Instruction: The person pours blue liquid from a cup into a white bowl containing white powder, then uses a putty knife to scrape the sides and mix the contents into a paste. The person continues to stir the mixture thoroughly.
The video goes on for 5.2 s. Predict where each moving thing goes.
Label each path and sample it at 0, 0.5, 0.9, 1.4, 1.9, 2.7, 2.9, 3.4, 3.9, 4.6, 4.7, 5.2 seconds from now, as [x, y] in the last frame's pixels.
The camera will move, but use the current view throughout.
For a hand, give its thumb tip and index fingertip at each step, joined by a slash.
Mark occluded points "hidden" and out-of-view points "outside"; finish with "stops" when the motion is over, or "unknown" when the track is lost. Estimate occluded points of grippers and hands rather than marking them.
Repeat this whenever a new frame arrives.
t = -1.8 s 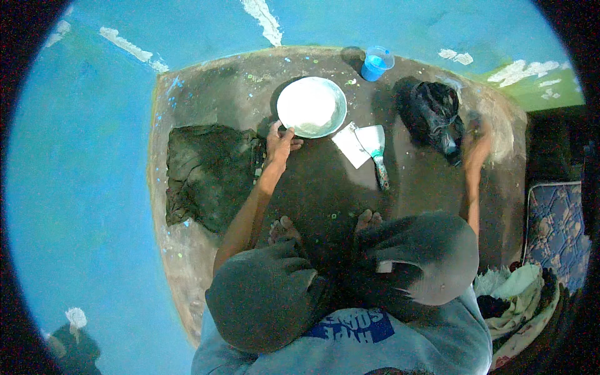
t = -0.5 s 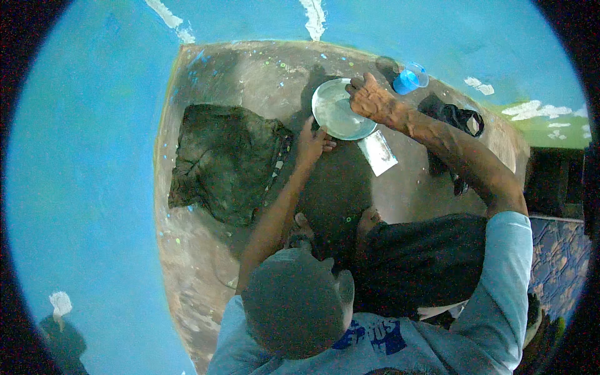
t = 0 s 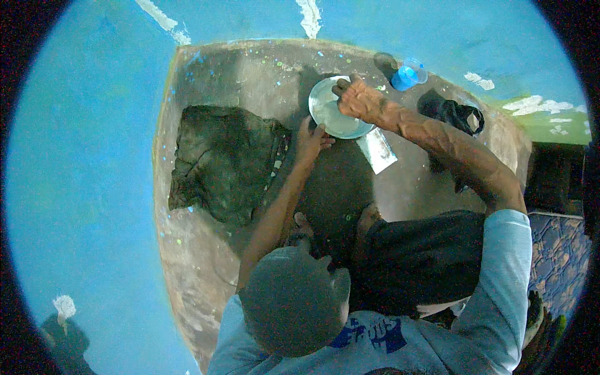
white bowl: [339, 108] [341, 108] [334, 113] [363, 28] [373, 26] [369, 50] [368, 55] [372, 57] [368, 59] [366, 65] [372, 65] [374, 70]
putty knife with paint-stained handle: [343, 92] [354, 90] [349, 86] outside outside [410, 35] [398, 33] [410, 29] [404, 42] [403, 39] [401, 38] [391, 47]
left hand: [323, 124]/[315, 117] [323, 126]/[315, 124] [321, 127]/[310, 121] [304, 16]/[341, 30] [312, 23]/[347, 6] unknown
right hand: [353, 104]/[350, 101] [369, 118]/[376, 104] [367, 119]/[368, 114] [428, 47]/[417, 50] [445, 8]/[438, 17] [393, 46]/[395, 33] [390, 43]/[393, 33] [398, 44]/[402, 40] [389, 58]/[392, 45] [393, 57]/[396, 42] [393, 54]/[393, 37] [391, 61]/[383, 39]

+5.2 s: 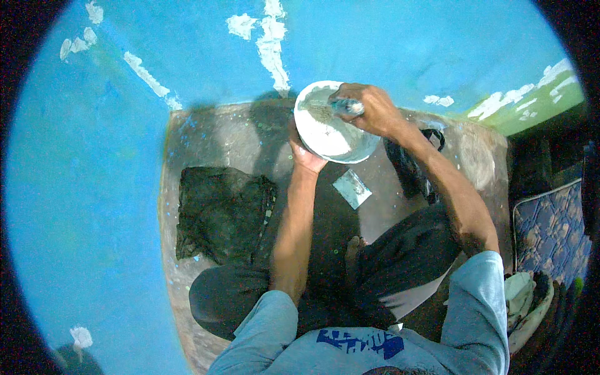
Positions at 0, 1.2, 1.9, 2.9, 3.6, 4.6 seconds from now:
putty knife with paint-stained handle: [341, 106] [346, 114] [350, 101] [352, 131] [351, 102] [357, 93]
right hand: [345, 115]/[337, 98] [348, 122]/[343, 107] [353, 113]/[350, 100] [355, 140]/[342, 125] [352, 112]/[359, 104] [355, 99]/[360, 96]

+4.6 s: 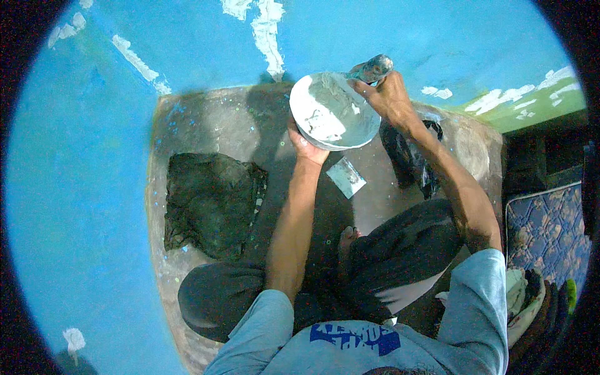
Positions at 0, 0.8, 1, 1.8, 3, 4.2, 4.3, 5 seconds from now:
white bowl: [335, 112] [322, 104] [329, 106] [322, 112] [333, 115] stops
putty knife with paint-stained handle: [356, 78] [359, 86] [356, 85] [345, 107] [349, 96] [351, 102] [351, 101] [358, 94]
left hand: [290, 113]/[313, 96] [278, 111]/[298, 93] [281, 112]/[301, 93] [282, 104]/[307, 94] [286, 109]/[312, 96] [295, 115]/[319, 105] [293, 117]/[316, 105] [289, 110]/[313, 99]
right hand: [354, 84]/[359, 82] [353, 90]/[363, 96] [348, 90]/[360, 97] [345, 120]/[339, 102] [347, 107]/[351, 96] [350, 114]/[348, 98] [350, 113]/[351, 98] [355, 105]/[360, 97]

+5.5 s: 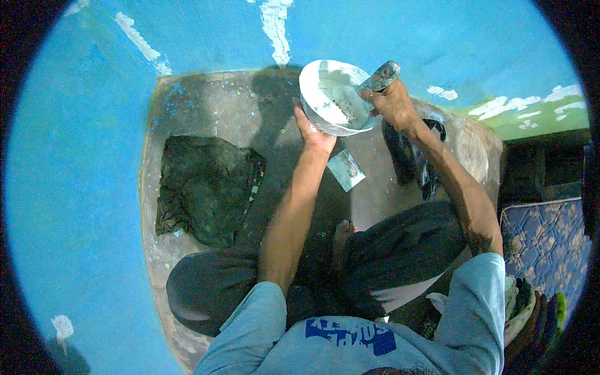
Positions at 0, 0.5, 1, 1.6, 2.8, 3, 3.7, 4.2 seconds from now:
putty knife with paint-stained handle: [367, 87] [367, 82] [357, 81] [358, 91] [350, 88] [352, 85] [365, 66] [347, 87]
left hand: [295, 101]/[317, 86] [294, 108]/[312, 89] [298, 107]/[319, 91] [307, 111]/[330, 99] [288, 106]/[311, 89] [289, 106]/[314, 88] [289, 104]/[316, 84] [291, 101]/[318, 83]
right hand: [363, 92]/[367, 93] [358, 83]/[360, 86] [356, 91]/[357, 79] [361, 104]/[354, 84] [344, 101]/[345, 91] [348, 97]/[350, 87] [357, 79]/[362, 76] [345, 102]/[349, 91]

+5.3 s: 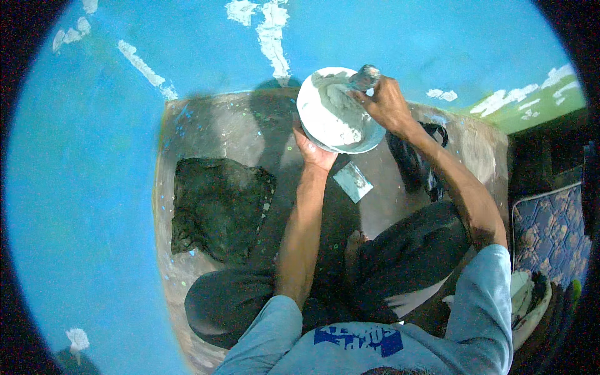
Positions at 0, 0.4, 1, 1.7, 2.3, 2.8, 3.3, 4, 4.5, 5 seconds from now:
white bowl: [340, 111] [336, 108] [337, 114] [334, 113] [333, 115] [336, 115] [337, 122] [338, 124] [334, 122] [342, 121]
putty knife with paint-stained handle: [356, 85] [361, 86] [367, 97] [352, 94] [349, 100] [352, 104] [344, 106] [345, 101] [336, 121] [360, 90]
left hand: [291, 115]/[317, 97] [289, 114]/[312, 97] [294, 124]/[313, 105] [295, 117]/[316, 100] [291, 119]/[313, 103] [293, 119]/[315, 104] [295, 123]/[320, 109] [300, 123]/[322, 110] [290, 128]/[318, 113] [297, 123]/[321, 109]
right hand: [352, 93]/[359, 84] [351, 98]/[356, 85] [358, 91]/[357, 99] [347, 106]/[354, 97] [343, 115]/[353, 109] [343, 118]/[344, 104] [337, 126]/[345, 111] [334, 117]/[347, 107] [333, 143]/[357, 129] [348, 108]/[364, 104]

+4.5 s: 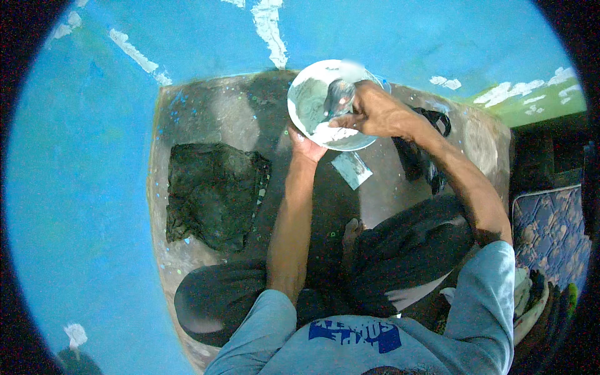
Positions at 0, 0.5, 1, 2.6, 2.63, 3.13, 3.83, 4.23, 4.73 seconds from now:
white bowl: [334, 105] [342, 104] [344, 107] [352, 108] [350, 110] [353, 117] [334, 109] [338, 111] [319, 116]
putty knife with paint-stained handle: [336, 103] [362, 71] [351, 75] [376, 78] [375, 79] [348, 105] [351, 103] [359, 81] [362, 87]
left hand: [288, 110]/[318, 96] [295, 105]/[320, 91] [300, 104]/[324, 91] [303, 102]/[331, 90] [302, 104]/[330, 91] [310, 100]/[336, 93] [292, 105]/[315, 93] [292, 105]/[317, 94] [284, 117]/[302, 106]
right hand: [332, 126]/[357, 112] [348, 89]/[365, 86] [340, 90]/[355, 81] [364, 73]/[371, 71] [362, 74]/[370, 72] [345, 120]/[338, 98] [352, 117]/[349, 102] [352, 95]/[360, 88] [365, 80]/[364, 82]

